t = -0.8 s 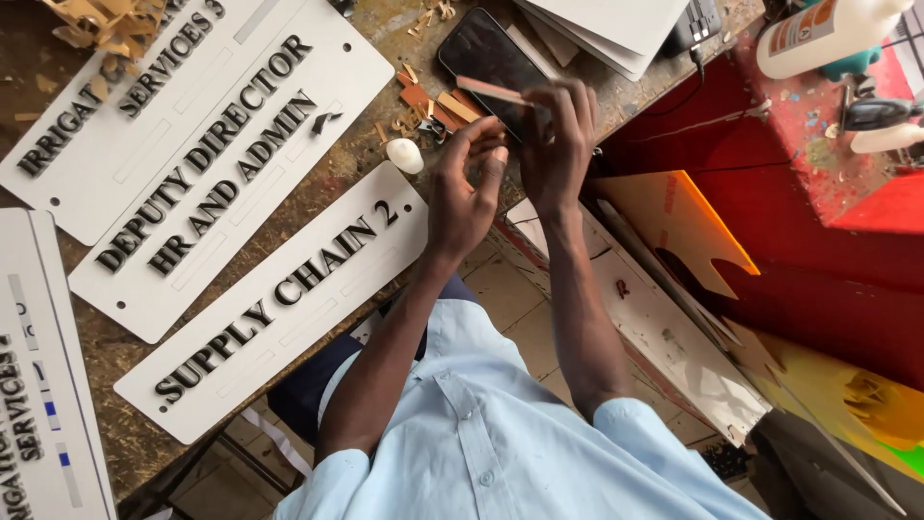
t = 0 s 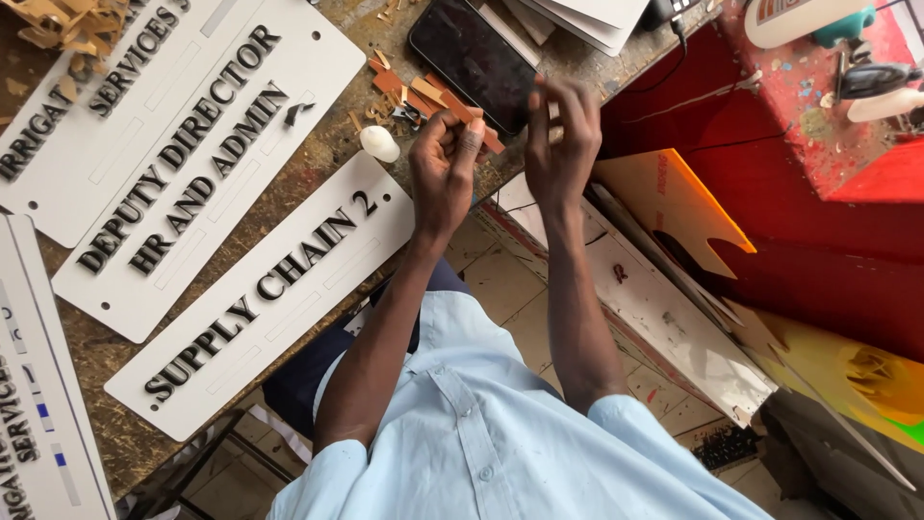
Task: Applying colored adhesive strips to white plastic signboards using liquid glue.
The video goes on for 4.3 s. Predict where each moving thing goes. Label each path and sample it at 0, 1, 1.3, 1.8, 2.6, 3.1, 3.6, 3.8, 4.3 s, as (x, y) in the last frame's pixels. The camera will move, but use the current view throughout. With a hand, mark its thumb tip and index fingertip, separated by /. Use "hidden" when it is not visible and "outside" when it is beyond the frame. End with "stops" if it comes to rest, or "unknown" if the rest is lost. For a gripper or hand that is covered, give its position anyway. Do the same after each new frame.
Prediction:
blue adhesive strip: (541, 79) (506, 37) (466, 114) (282, 332) (229, 377) stops
orange-brown adhesive strip: (472, 121) (472, 158) (435, 216) (289, 361) (156, 455) (175, 452) (268, 346) (267, 350) (268, 342)
left hand: (476, 124)/(484, 118) (479, 160)/(485, 154) (443, 218)/(441, 192) (293, 348)/(259, 323) (172, 447)/(146, 430) (185, 451)/(168, 452) (120, 471)/(114, 468) (140, 445)/(134, 442) (216, 397)/(209, 388)
right hand: (533, 94)/(532, 81) (539, 57)/(526, 37) (499, 136)/(493, 122) (303, 335)/(293, 330) (219, 427)/(194, 427) (213, 419)/(195, 431) (303, 318)/(288, 322) (301, 318)/(285, 317) (377, 163)/(400, 131)

